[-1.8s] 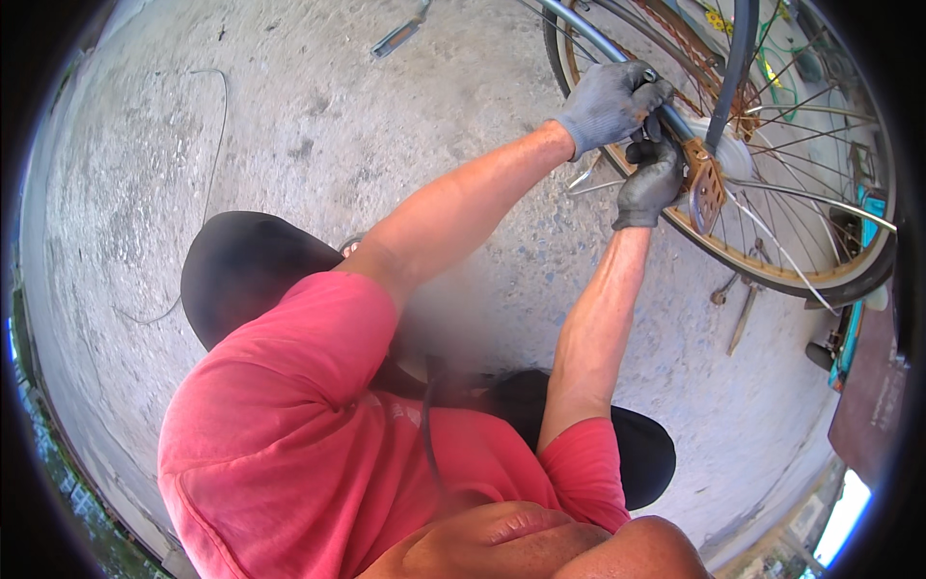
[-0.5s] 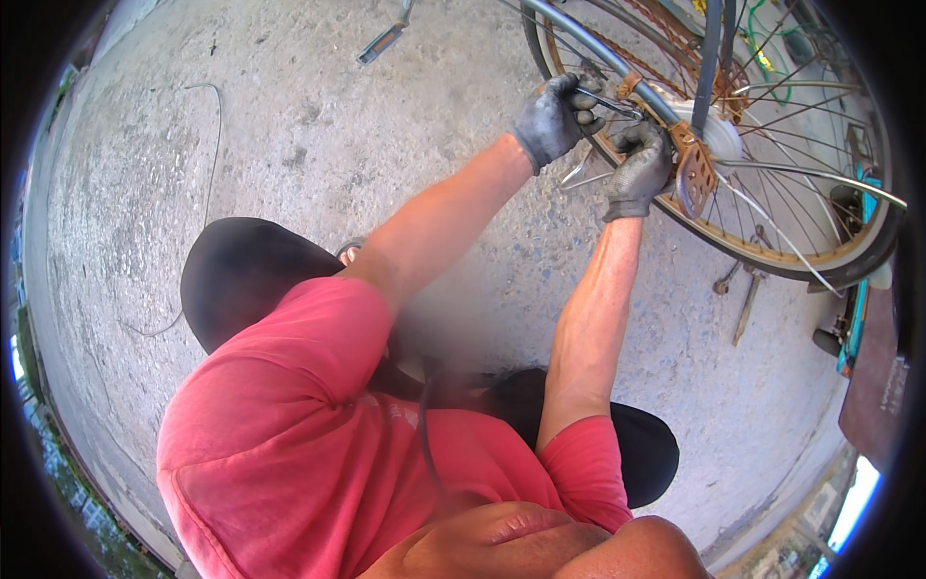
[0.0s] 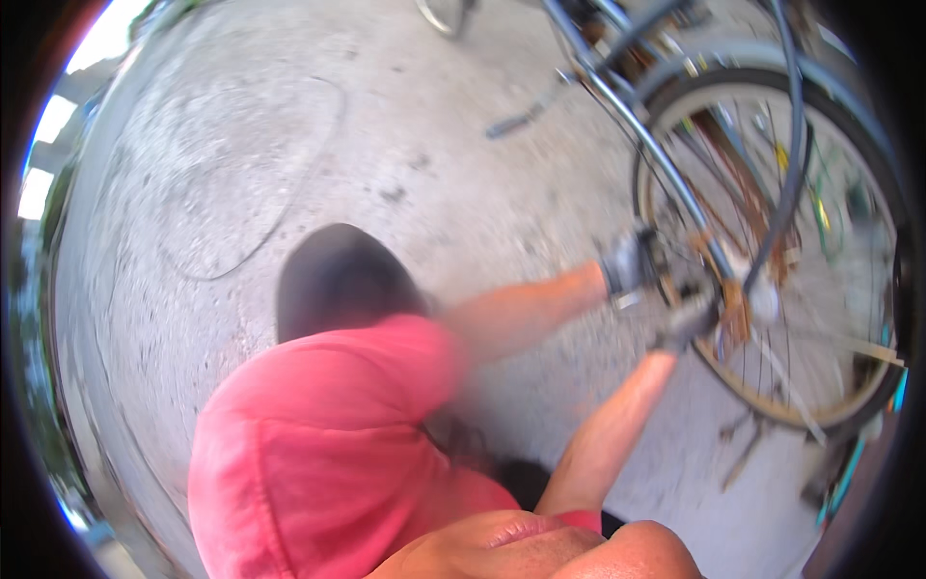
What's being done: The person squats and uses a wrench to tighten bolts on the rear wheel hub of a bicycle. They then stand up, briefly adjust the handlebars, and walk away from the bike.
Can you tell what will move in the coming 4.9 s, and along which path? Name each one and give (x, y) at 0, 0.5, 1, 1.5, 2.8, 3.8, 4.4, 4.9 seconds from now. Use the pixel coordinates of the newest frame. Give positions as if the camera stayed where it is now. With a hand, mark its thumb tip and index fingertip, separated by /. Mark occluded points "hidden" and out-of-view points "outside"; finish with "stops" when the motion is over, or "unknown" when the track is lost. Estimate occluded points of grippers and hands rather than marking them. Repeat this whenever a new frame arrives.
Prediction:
small silver wrench: (658, 258) (671, 216) (731, 246) (694, 194) (665, 219) (727, 266) (720, 266) (727, 252)
left hand: (651, 219)/(659, 227) (652, 187)/(663, 198) (723, 236)/(722, 231) (678, 161)/(680, 168) (643, 207)/(659, 206) (720, 265)/(732, 258) (712, 273)/(723, 261) (723, 251)/(727, 242)
right hand: (696, 271)/(686, 270) (700, 250)/(686, 255) (698, 249)/(694, 240) (697, 245)/(684, 244) (698, 249)/(685, 252) (705, 247)/(708, 232) stops

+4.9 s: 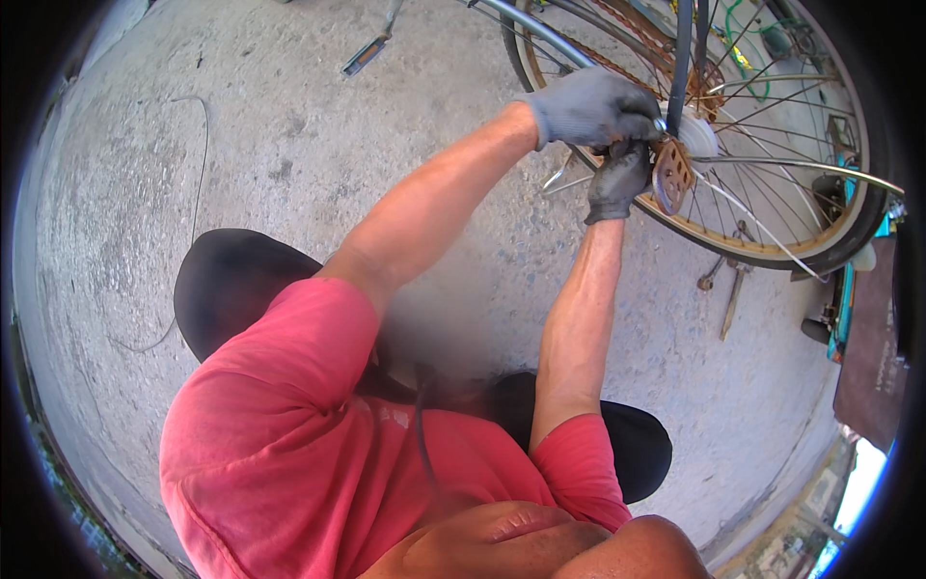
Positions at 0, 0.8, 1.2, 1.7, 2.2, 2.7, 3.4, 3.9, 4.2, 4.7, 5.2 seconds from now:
small silver wrench: (653, 124) (583, 109) (588, 98) (645, 125) (642, 105) (584, 101) (583, 109) (661, 124) (651, 128) (613, 85) (579, 103)
left hand: (648, 125)/(650, 115) (547, 90)/(566, 92) (566, 77)/(585, 89) (642, 129)/(636, 122) (639, 107)/(641, 107) (572, 92)/(571, 90) (549, 92)/(563, 93) (652, 133)/(657, 119) (643, 127)/(652, 121) (612, 88)/(624, 89) (547, 79)/(559, 85)
right hand: (636, 131)/(623, 114) (621, 130)/(609, 136) (620, 131)/(607, 129) (641, 128)/(634, 109) (632, 126)/(621, 110) (622, 131)/(610, 139) (622, 127)/(608, 135) (641, 134)/(635, 116) (633, 131)/(624, 117) (629, 132)/(611, 130) (621, 130)/(610, 139)

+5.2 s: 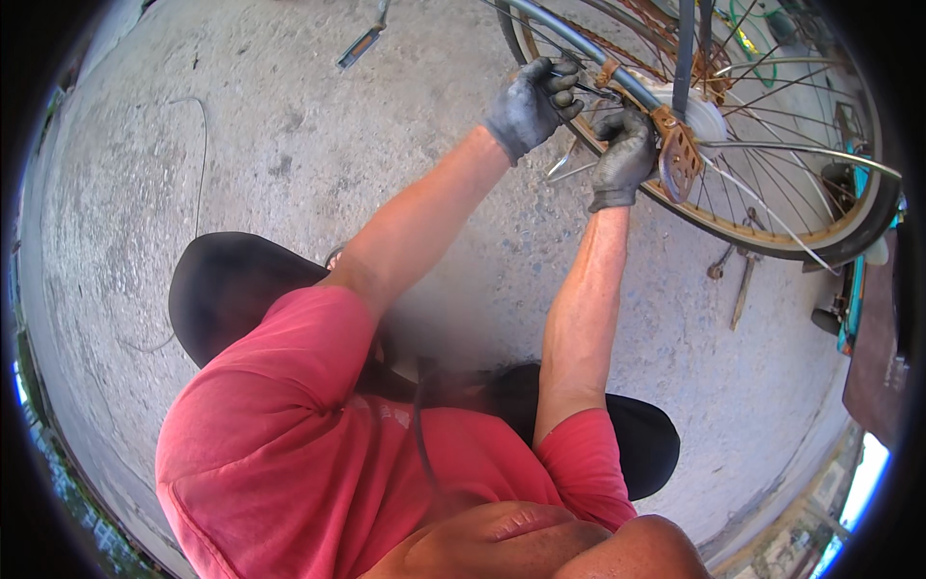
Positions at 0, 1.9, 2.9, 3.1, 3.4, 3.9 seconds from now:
small silver wrench: (582, 87) (549, 114) (535, 114) (523, 105) (550, 101) (589, 109)
left hand: (548, 63)/(560, 69) (540, 131)/(562, 124) (536, 114)/(538, 142) (517, 99)/(540, 127) (534, 117)/(556, 125) (574, 114)/(582, 114)
right hand: (626, 115)/(615, 124) (627, 116)/(612, 120) (587, 100)/(584, 96) (594, 109)/(586, 106) (614, 113)/(595, 113) (621, 115)/(606, 123)

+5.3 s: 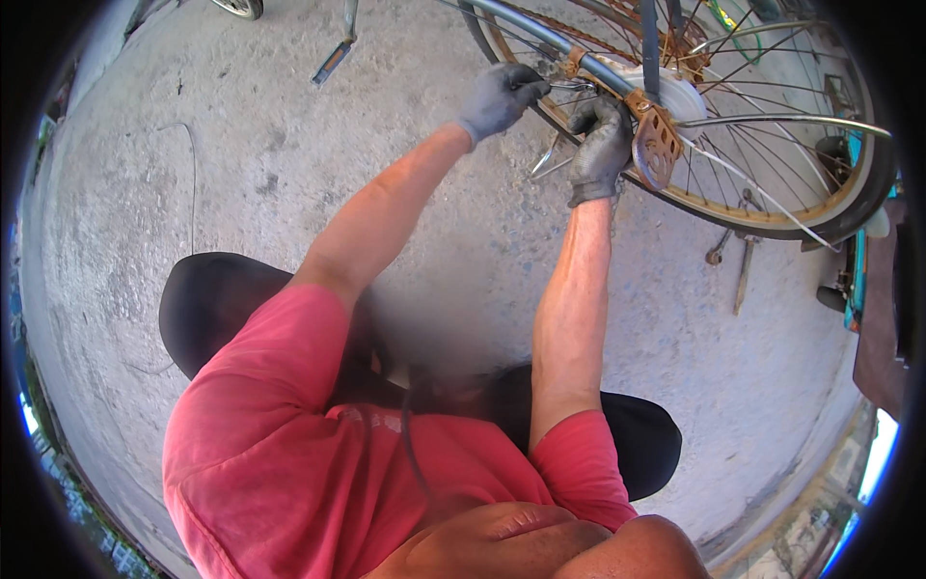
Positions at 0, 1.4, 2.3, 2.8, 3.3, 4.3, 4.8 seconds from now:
left hand: (541, 93)/(542, 89) (529, 84)/(538, 85) (536, 91)/(541, 91) (539, 81)/(551, 74) (553, 100)/(558, 101) (561, 86)/(537, 93) (558, 101)/(541, 96)

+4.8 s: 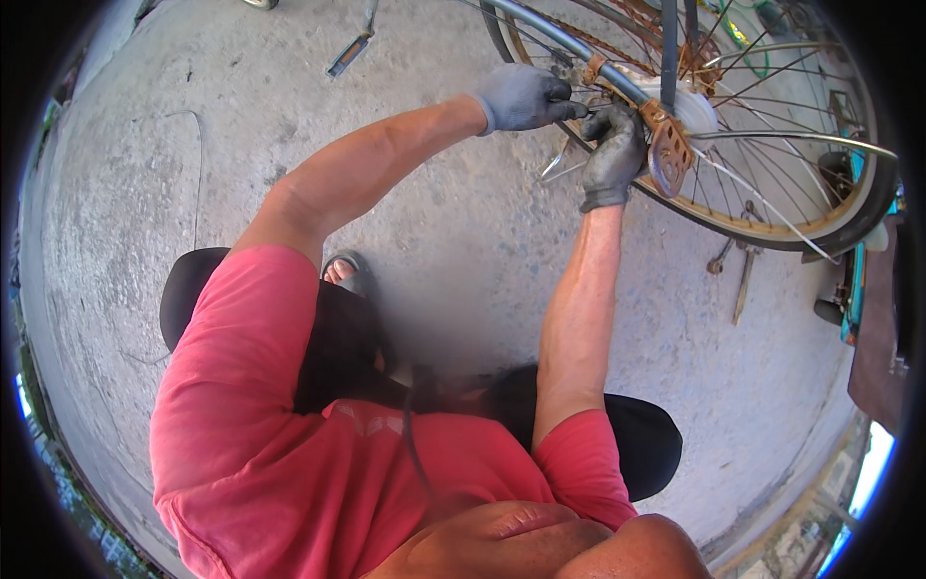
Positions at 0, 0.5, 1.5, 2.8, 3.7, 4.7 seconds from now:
left hand: (573, 106)/(555, 100) (582, 101)/(570, 118) (581, 101)/(556, 107) (588, 107)/(591, 109) (586, 100)/(561, 107) (584, 106)/(590, 113)

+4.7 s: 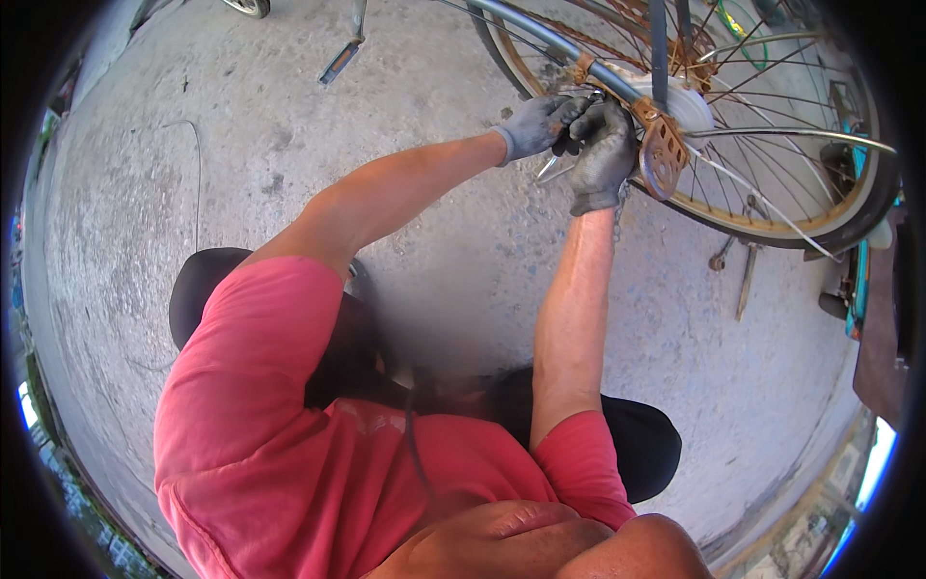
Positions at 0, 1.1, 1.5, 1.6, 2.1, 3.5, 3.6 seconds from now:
small silver wrench: (579, 101) (578, 93) (576, 97) (575, 98) (580, 103) (525, 165) (524, 178)
left hand: (578, 107)/(585, 114) (583, 102)/(562, 111) (576, 103)/(557, 117) (580, 106)/(561, 121) (577, 114)/(580, 119) (549, 163)/(547, 168) (554, 153)/(558, 151)

